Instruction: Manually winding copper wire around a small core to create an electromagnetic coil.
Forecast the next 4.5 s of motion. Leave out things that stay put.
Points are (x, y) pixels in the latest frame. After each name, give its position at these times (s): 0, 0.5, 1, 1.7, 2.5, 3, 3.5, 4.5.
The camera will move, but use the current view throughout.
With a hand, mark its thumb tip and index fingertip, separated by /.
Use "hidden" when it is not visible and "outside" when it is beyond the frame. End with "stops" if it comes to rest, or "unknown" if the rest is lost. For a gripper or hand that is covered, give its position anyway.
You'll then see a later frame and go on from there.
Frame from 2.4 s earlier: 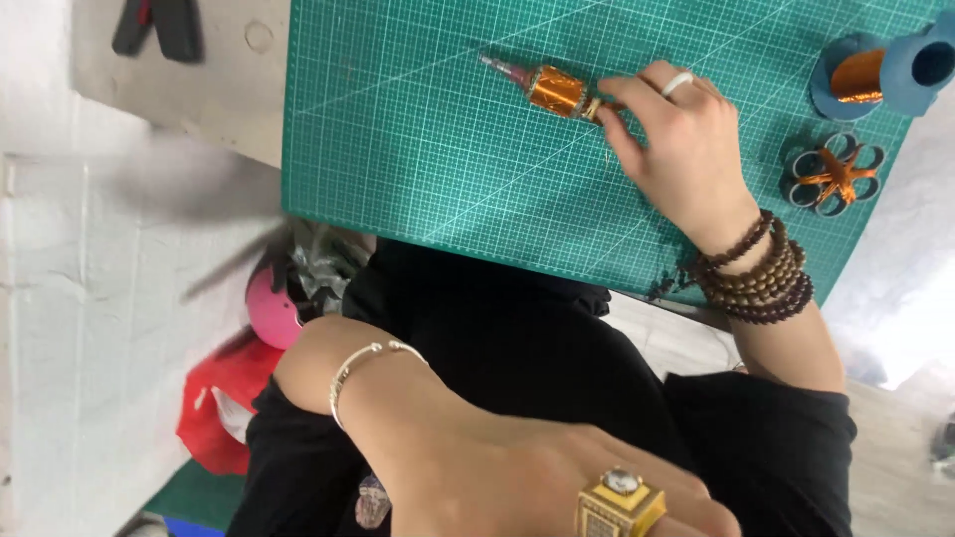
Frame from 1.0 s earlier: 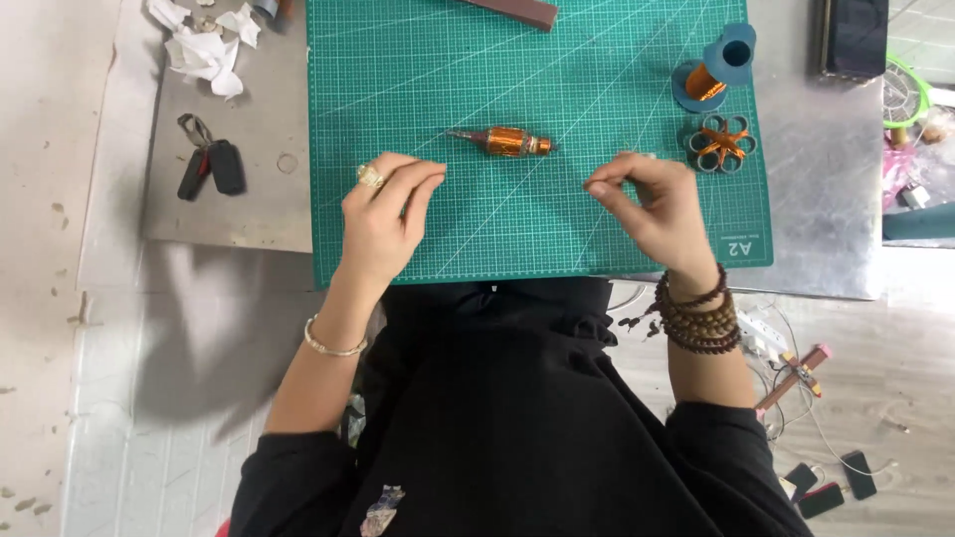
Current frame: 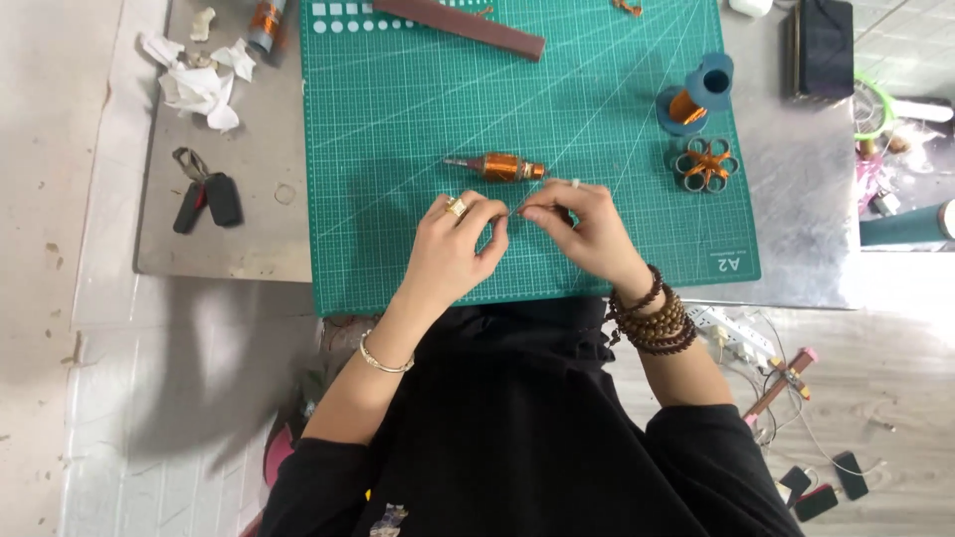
copper-wound motor armature: (501, 167) (501, 167) (501, 167) (514, 173) (493, 182) (496, 170) (496, 170) (497, 147)
left hand: (502, 216)/(506, 218) (428, 173)/(436, 176) (313, 138)/(319, 143) (512, 195)/(511, 158) (485, 196)/(494, 165) (486, 187)/(494, 160) (484, 187)/(496, 159) (552, 166)/(540, 132)
right hand: (524, 212)/(517, 217) (539, 182)/(537, 190) (566, 145)/(559, 153) (632, 110)/(629, 124) (786, 76)/(765, 81) unknown

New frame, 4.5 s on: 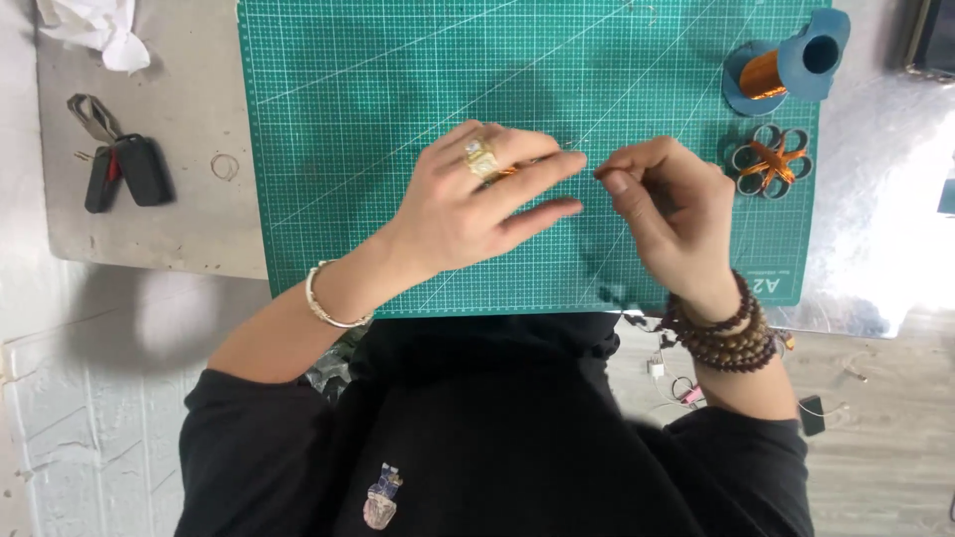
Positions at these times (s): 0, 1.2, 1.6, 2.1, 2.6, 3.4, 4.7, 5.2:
copper-wound motor armature: (509, 169) (509, 134) stops
left hand: (584, 202)/(574, 160) (508, 162)/(509, 108) (504, 165)/(506, 103) (506, 161)/(507, 105) (510, 143)/(518, 105) (504, 135)/(520, 109) (506, 139)/(535, 127) (507, 140)/(539, 129)
right hand: (610, 172)/(613, 181) (585, 89)/(577, 92) (576, 83)/(567, 86) (612, 74)/(603, 76) (584, 102)/(585, 107) (592, 95)/(590, 102) (576, 127)/(582, 125) (561, 139)/(560, 133)

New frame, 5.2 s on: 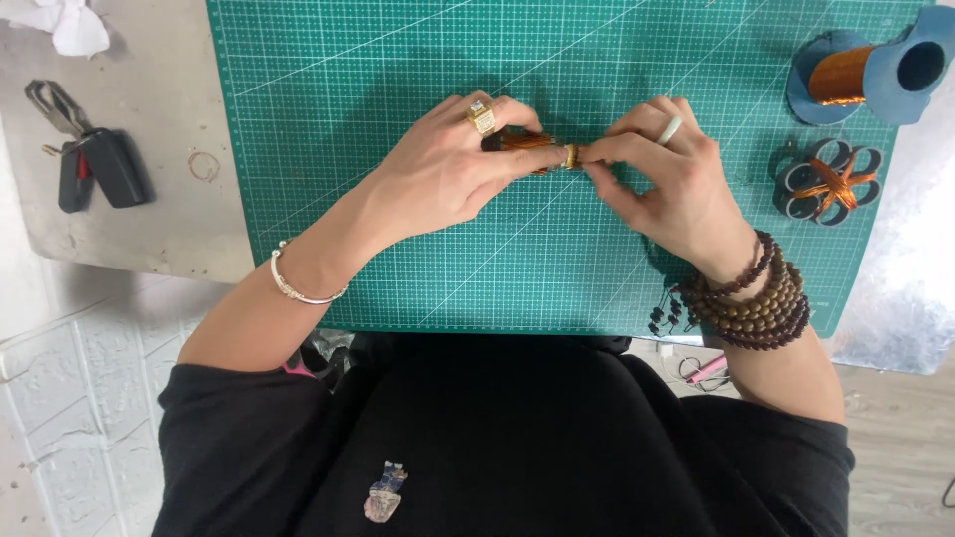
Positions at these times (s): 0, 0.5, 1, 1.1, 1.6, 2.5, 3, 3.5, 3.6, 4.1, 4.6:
left hand: (524, 158)/(563, 149) (530, 165)/(560, 131) (528, 170)/(549, 124) stops
right hand: (588, 159)/(588, 153) (576, 150)/(578, 153) (572, 151)/(576, 156) (572, 155)/(574, 156) (569, 157)/(574, 157) (574, 149)/(580, 155) (573, 153)/(577, 157) (568, 151)/(574, 156) (566, 152)/(571, 157) (564, 147)/(576, 147) (572, 146)/(584, 151)

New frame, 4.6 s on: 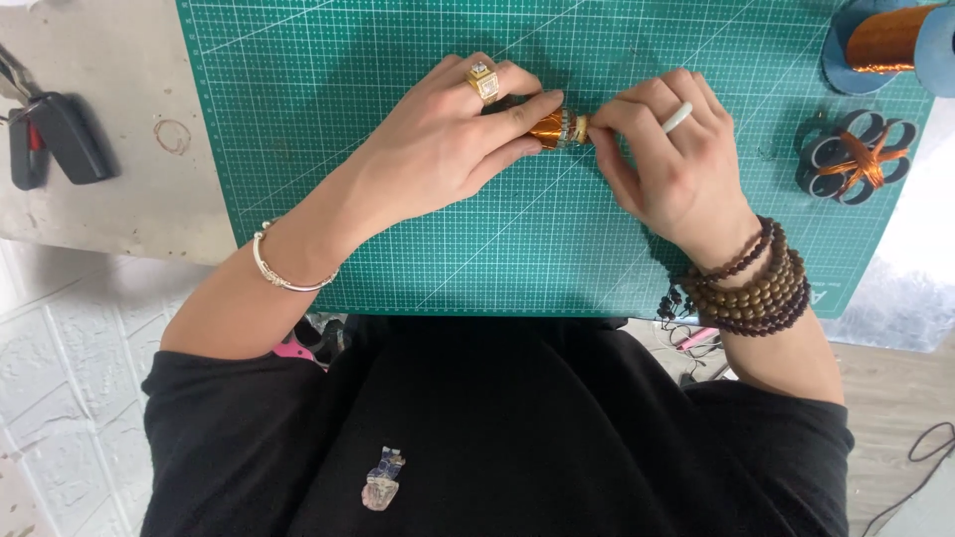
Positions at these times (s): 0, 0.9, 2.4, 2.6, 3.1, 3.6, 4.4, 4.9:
left hand: (538, 139)/(557, 95) (539, 140)/(558, 98) (565, 173)/(564, 170) (564, 188)/(568, 182) (567, 193)/(559, 166) (576, 141)/(585, 131) (571, 144)/(591, 130) (578, 147)/(592, 138)
right hand: (591, 118)/(604, 124) (586, 119)/(597, 128) (591, 171)/(602, 173) (587, 186)/(595, 181) (585, 194)/(590, 185) (592, 153)/(596, 147) (588, 155)/(585, 149) (587, 162)/(585, 151)

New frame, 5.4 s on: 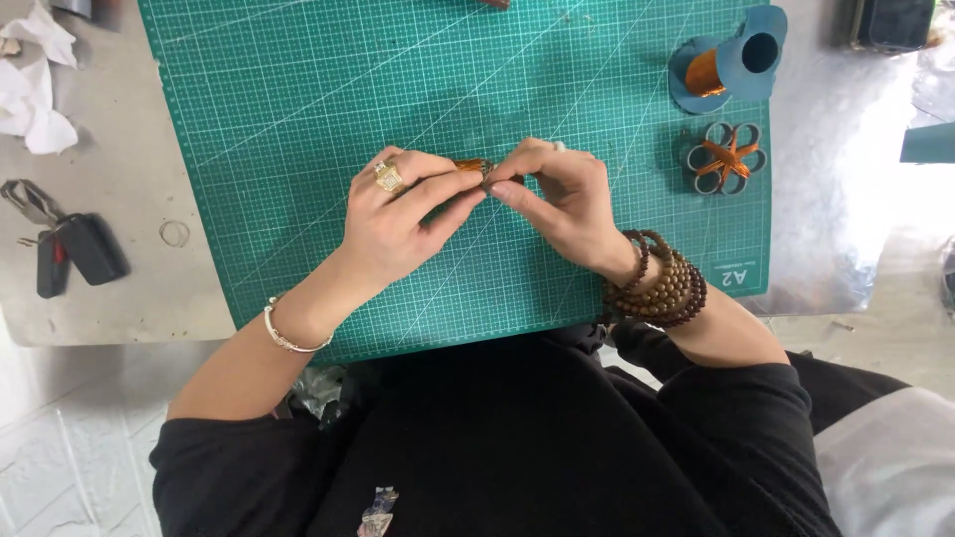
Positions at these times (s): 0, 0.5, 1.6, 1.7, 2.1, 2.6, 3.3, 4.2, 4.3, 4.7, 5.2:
left hand: (475, 181)/(479, 173) (476, 176)/(480, 176) (476, 204)/(478, 190) (475, 204)/(478, 188) (465, 192)/(468, 185) (460, 192)/(461, 189) (462, 190)/(461, 188) (468, 195)/(466, 189) (468, 191)/(464, 191) (445, 173)/(440, 180) (446, 185)/(444, 191)
right hand: (493, 187)/(488, 182) (495, 183)/(479, 176) (505, 211)/(522, 197) (498, 211)/(513, 194) (482, 197)/(490, 182) (476, 190)/(476, 178) (470, 193)/(468, 178) (474, 201)/(471, 176) (472, 200)/(468, 176) (462, 190)/(472, 162) (457, 186)/(460, 172)

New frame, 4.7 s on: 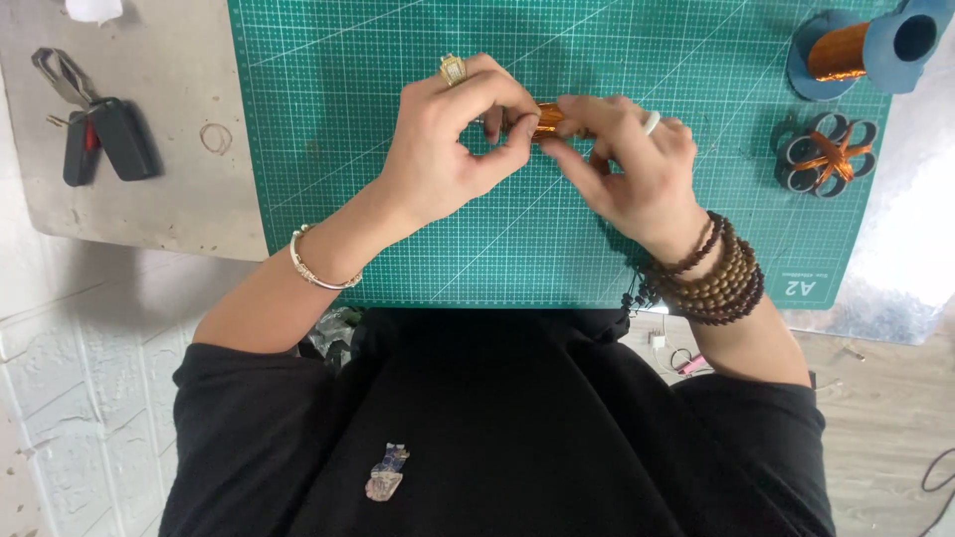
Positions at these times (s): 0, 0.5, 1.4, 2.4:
left hand: (534, 114)/(530, 121) (533, 129)/(531, 134) (550, 133)/(546, 132) (555, 132)/(548, 140)
right hand: (543, 139)/(565, 107) (543, 132)/(550, 116) (566, 137)/(557, 142) (565, 141)/(567, 153)

